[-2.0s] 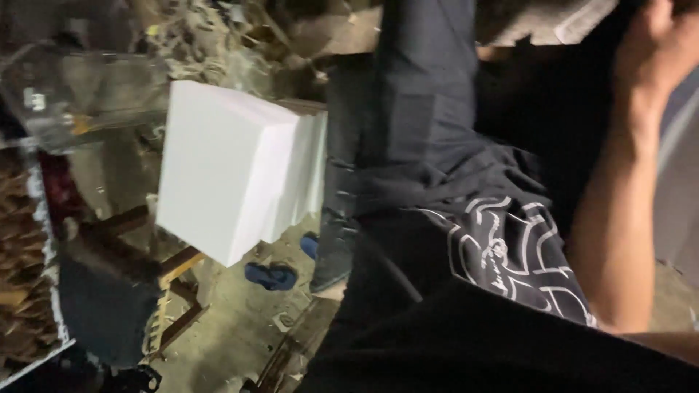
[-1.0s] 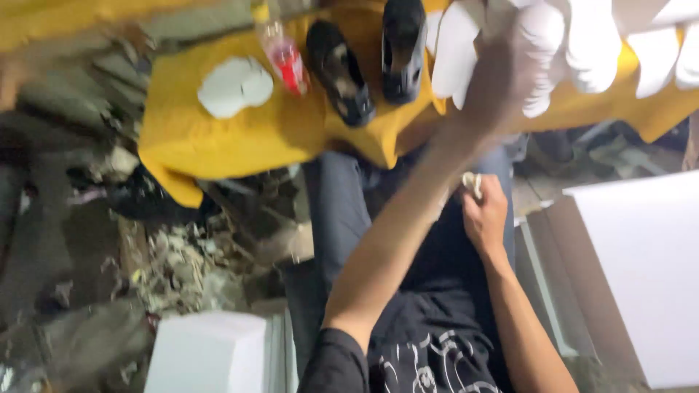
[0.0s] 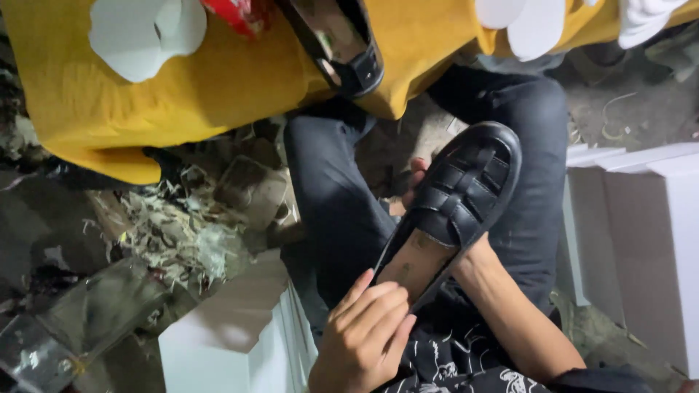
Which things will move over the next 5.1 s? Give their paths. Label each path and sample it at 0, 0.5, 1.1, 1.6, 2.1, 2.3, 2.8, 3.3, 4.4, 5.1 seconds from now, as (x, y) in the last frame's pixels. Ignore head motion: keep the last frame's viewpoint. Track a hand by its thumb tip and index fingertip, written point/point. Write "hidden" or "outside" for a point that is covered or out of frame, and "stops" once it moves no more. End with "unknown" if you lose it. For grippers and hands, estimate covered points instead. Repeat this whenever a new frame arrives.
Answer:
black woven leather shoe: (442, 218) (379, 241) (333, 242) (346, 222) (338, 213) stops
folded beige rubber pad: (441, 180) (375, 192) (418, 185) (348, 249) (340, 239) (338, 229) (343, 227) (341, 235) (344, 255) (360, 211)
left hand: (409, 311)/(410, 307) (377, 323)/(357, 275) (304, 262)/(331, 226) (329, 242)/(346, 217) (314, 237)/(340, 208) (312, 238)/(338, 210) (304, 235)/(336, 207) (299, 237)/(334, 205) (286, 238)/(324, 204) (307, 236)/(325, 204)
right hand: (462, 165)/(464, 160) (385, 177)/(385, 170) (409, 197)/(406, 188) (356, 242)/(348, 238) (349, 234)/(343, 232) (349, 229)/(346, 229) (353, 233)/(356, 235) (353, 234)/(353, 233) (363, 240)/(358, 238) (358, 213)/(360, 209)

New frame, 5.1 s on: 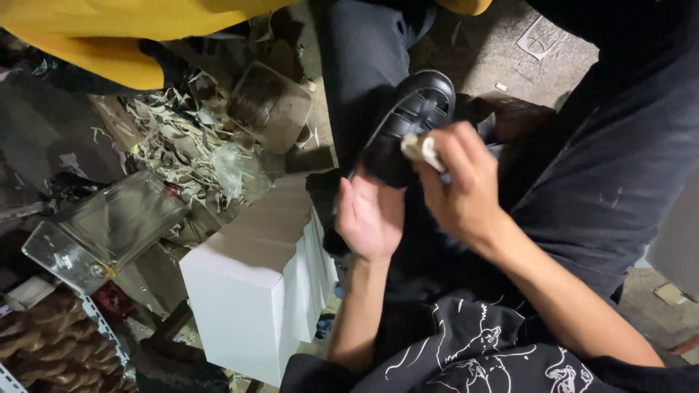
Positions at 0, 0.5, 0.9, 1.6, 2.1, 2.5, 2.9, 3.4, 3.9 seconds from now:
black woven leather shoe: (390, 144) (375, 145) (371, 144) (371, 135) (364, 142) (367, 141) (374, 141) (363, 132) (370, 138)
folded beige rubber pad: (422, 150) (512, 87) (428, 124) (412, 131) (452, 122) (405, 152) (461, 98) (400, 139) (412, 144)
left hand: (348, 176)/(374, 137) (331, 176)/(347, 136) (353, 176)/(354, 131) (332, 171)/(355, 120) (304, 179)/(341, 124) (327, 181)/(356, 124) (318, 177)/(346, 118) (318, 173)/(354, 119) (326, 180)/(357, 125)
right hand: (417, 153)/(422, 147) (493, 94)/(496, 83) (410, 143)/(417, 132) (407, 132)/(410, 125) (436, 126)/(435, 118) (397, 149)/(406, 148) (446, 112)/(460, 112) (391, 142)/(401, 138) (401, 141)/(412, 144)

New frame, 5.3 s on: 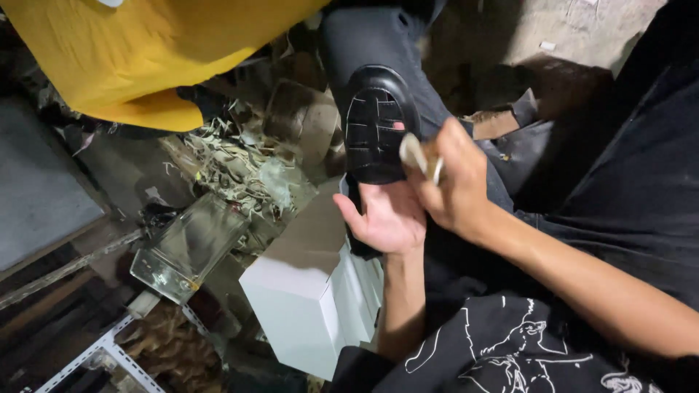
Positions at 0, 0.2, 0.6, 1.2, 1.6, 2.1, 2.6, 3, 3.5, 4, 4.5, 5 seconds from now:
black woven leather shoe: (375, 148) (371, 149) (367, 150) (380, 151) (374, 196) (382, 169) (381, 164) (390, 165) (390, 174) (387, 171) (390, 172) (399, 170)
folded beige rubber pad: (419, 157) (419, 128) (425, 151) (409, 95) (470, 90) (450, 93) (427, 112) (441, 116) (440, 103) (436, 94) (448, 101) (503, 78)
left hand: (336, 200)/(362, 140) (324, 196)/(351, 133) (317, 193)/(346, 134) (363, 193)/(374, 153) (385, 205)/(368, 177) (410, 146)/(405, 138) (410, 134)/(401, 127) (415, 135)/(403, 125) (418, 143)/(403, 128) (415, 145)/(403, 130) (423, 151)/(411, 137) (405, 153)/(394, 132)
right hand: (408, 153)/(422, 157) (411, 127)/(425, 130) (406, 165)/(421, 155) (403, 101)/(410, 100) (446, 106)/(452, 95) (434, 99)/(438, 94) (438, 106)/(426, 98) (452, 112)/(437, 103) (445, 101)/(440, 101) (429, 98)/(436, 98) (430, 103)/(439, 101) (477, 94)/(489, 91)

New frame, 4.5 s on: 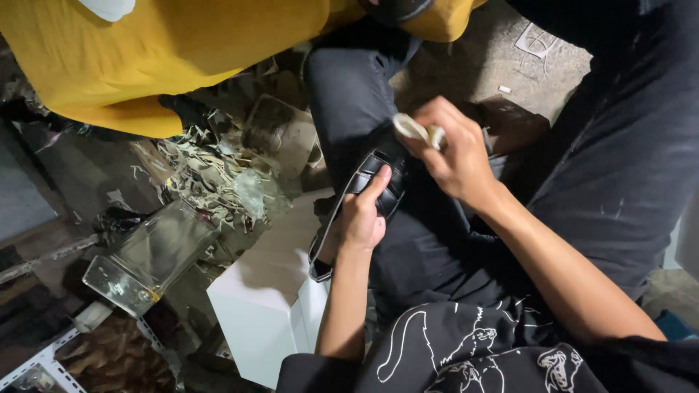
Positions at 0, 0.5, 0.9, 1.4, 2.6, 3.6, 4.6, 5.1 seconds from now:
black woven leather shoe: (366, 188) (373, 187) (368, 191) (376, 186) (405, 216) (399, 207) (403, 198) (400, 192)
folded beige rubber pad: (418, 131) (464, 116) (424, 150) (461, 124) (545, 131) (473, 210) (448, 187) (479, 165)
left hand: (396, 172)/(387, 157) (380, 173)/(371, 153) (386, 174)/(377, 160) (385, 166)/(373, 151) (330, 212)/(404, 174) (335, 201)/(389, 166) (379, 210)/(393, 175) (348, 207)/(378, 161)
right hand: (403, 132)/(411, 131) (443, 127)/(453, 126) (410, 147)/(415, 143) (443, 136)/(451, 138) (516, 141)/(523, 123) (448, 215)/(460, 207) (432, 194)/(443, 184) (453, 182)/(469, 180)

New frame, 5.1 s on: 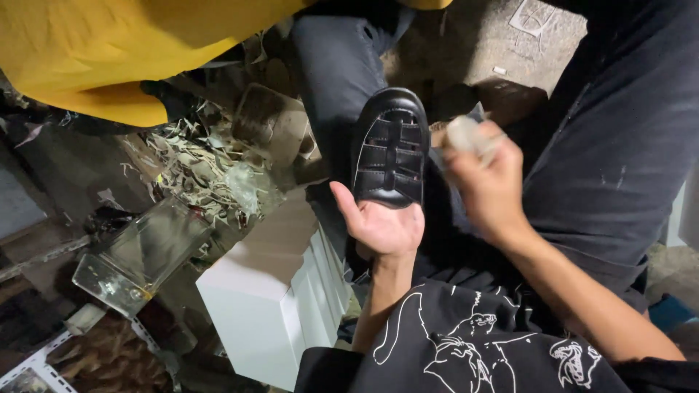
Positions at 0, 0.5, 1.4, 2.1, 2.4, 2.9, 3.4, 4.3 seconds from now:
folded beige rubber pad: (470, 139) (455, 167) (448, 163) (444, 151) (446, 166) (448, 146) (445, 153) (519, 108)
left hand: (334, 187)/(364, 138) (330, 187)/(372, 141) (356, 196)/(383, 150) (360, 190)/(383, 150) (358, 192)/(383, 151) (353, 190)/(384, 143) (348, 185)/(378, 136) (321, 192)/(372, 143)
right hand: (444, 158)/(460, 155) (421, 182)/(439, 174) (429, 169)/(439, 163) (433, 169)/(438, 164) (435, 169)/(442, 166) (434, 168)/(439, 164) (430, 164)/(434, 162) (484, 117)/(504, 113)

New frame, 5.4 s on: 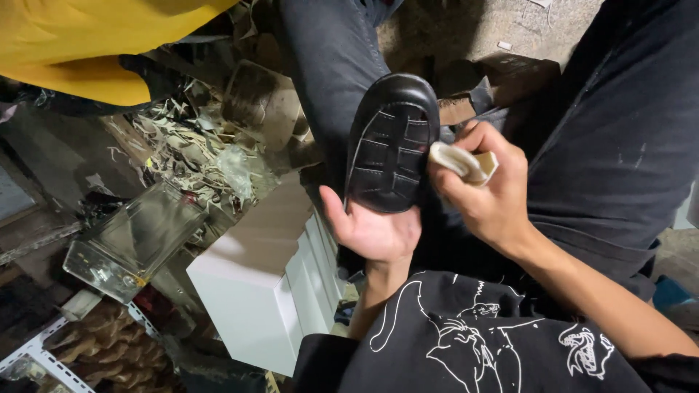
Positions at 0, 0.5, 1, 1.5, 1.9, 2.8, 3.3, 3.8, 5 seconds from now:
black woven leather shoe: (389, 164) (391, 156) (391, 154) (393, 149) (392, 147) (384, 143) (381, 150) (378, 147) (374, 135)
folded beige rubber pad: (462, 164) (461, 160) (446, 147) (451, 132) (450, 124) (443, 124) (435, 138) (430, 131) (423, 108)
left hand: (331, 189)/(361, 136) (345, 182)/(363, 132) (355, 187)/(367, 137) (359, 177)/(373, 129) (353, 176)/(372, 126) (341, 168)/(359, 118) (333, 168)/(353, 119) (333, 164)/(352, 118) (331, 160)/(344, 117)
right hand: (432, 165)/(452, 157) (429, 165)/(442, 165) (423, 155)/(438, 158) (424, 151)/(435, 150) (426, 153)/(434, 149) (416, 143)/(426, 145) (413, 145)/(422, 144) (408, 138)/(417, 141) (405, 128)/(414, 127)

